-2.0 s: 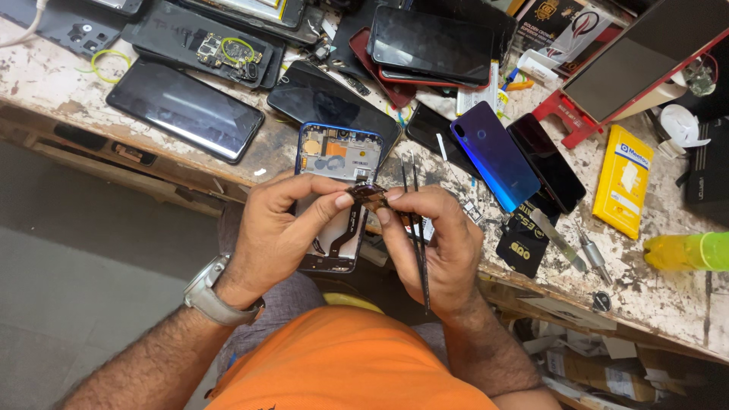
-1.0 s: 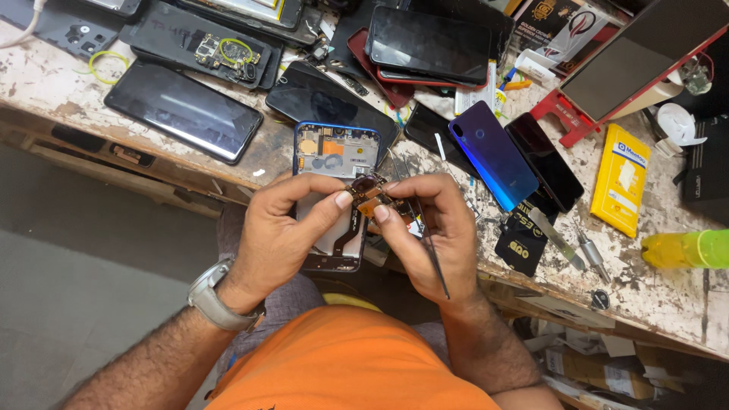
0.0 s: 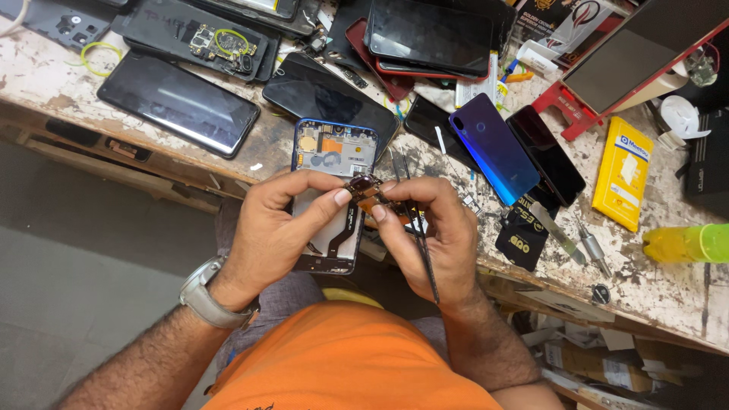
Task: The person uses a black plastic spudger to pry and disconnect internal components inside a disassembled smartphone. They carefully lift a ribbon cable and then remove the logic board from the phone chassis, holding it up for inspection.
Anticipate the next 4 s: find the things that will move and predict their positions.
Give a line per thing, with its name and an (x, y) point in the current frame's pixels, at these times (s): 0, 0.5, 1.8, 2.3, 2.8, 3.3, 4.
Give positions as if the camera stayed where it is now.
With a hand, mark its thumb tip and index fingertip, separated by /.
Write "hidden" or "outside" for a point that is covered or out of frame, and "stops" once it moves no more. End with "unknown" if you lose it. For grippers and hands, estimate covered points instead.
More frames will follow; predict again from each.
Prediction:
phone logic board with copper shielding: (369, 194) (367, 199) (358, 185) (373, 196) (368, 195) (376, 202) (389, 201)
open blue phone chassis: (329, 195) (326, 196) (342, 201) (355, 208) (351, 204) (355, 208) (364, 204)
black tweezers: (418, 231) (423, 236) (450, 219) (452, 204) (450, 221) (500, 220) (484, 211)
left hand: (339, 199)/(344, 191) (339, 202)/(343, 193) (328, 186)/(335, 182) (345, 194)/(351, 192) (341, 194)/(348, 188) (350, 198)/(352, 196) (361, 196)/(362, 199)
right hand: (381, 210)/(395, 192) (379, 219)/(394, 195) (419, 238)/(437, 202) (424, 230)/(442, 196) (432, 220)/(446, 214) (480, 207)/(494, 203) (475, 206)/(479, 203)

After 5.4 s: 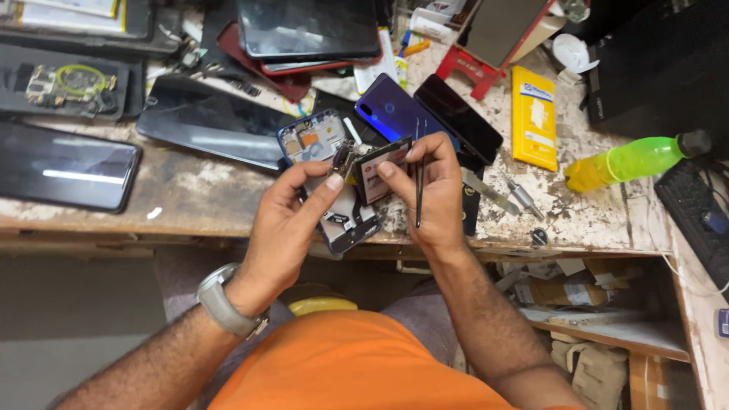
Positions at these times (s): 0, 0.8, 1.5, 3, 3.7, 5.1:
phone logic board with copper shielding: (346, 164) (341, 161) (335, 157) (334, 153) (334, 152) (331, 163)
open blue phone chassis: (328, 182) (329, 173) (312, 154) (305, 146) (306, 145) (325, 176)
black tweezers: (419, 177) (449, 168) (395, 194) (386, 190) (383, 188) (392, 197)
phone battery with white label: (384, 171) (402, 172) (361, 216) (354, 200) (352, 197) (355, 210)
left hand: (338, 186)/(340, 173) (328, 169)/(339, 165) (316, 162)/(330, 161) (318, 165)/(324, 153) (321, 166)/(328, 154) (334, 179)/(334, 171)
right hand: (385, 167)/(414, 156) (416, 160)/(439, 141) (360, 183)/(383, 168) (353, 170)/(378, 159) (353, 165)/(377, 154) (362, 179)/(383, 164)

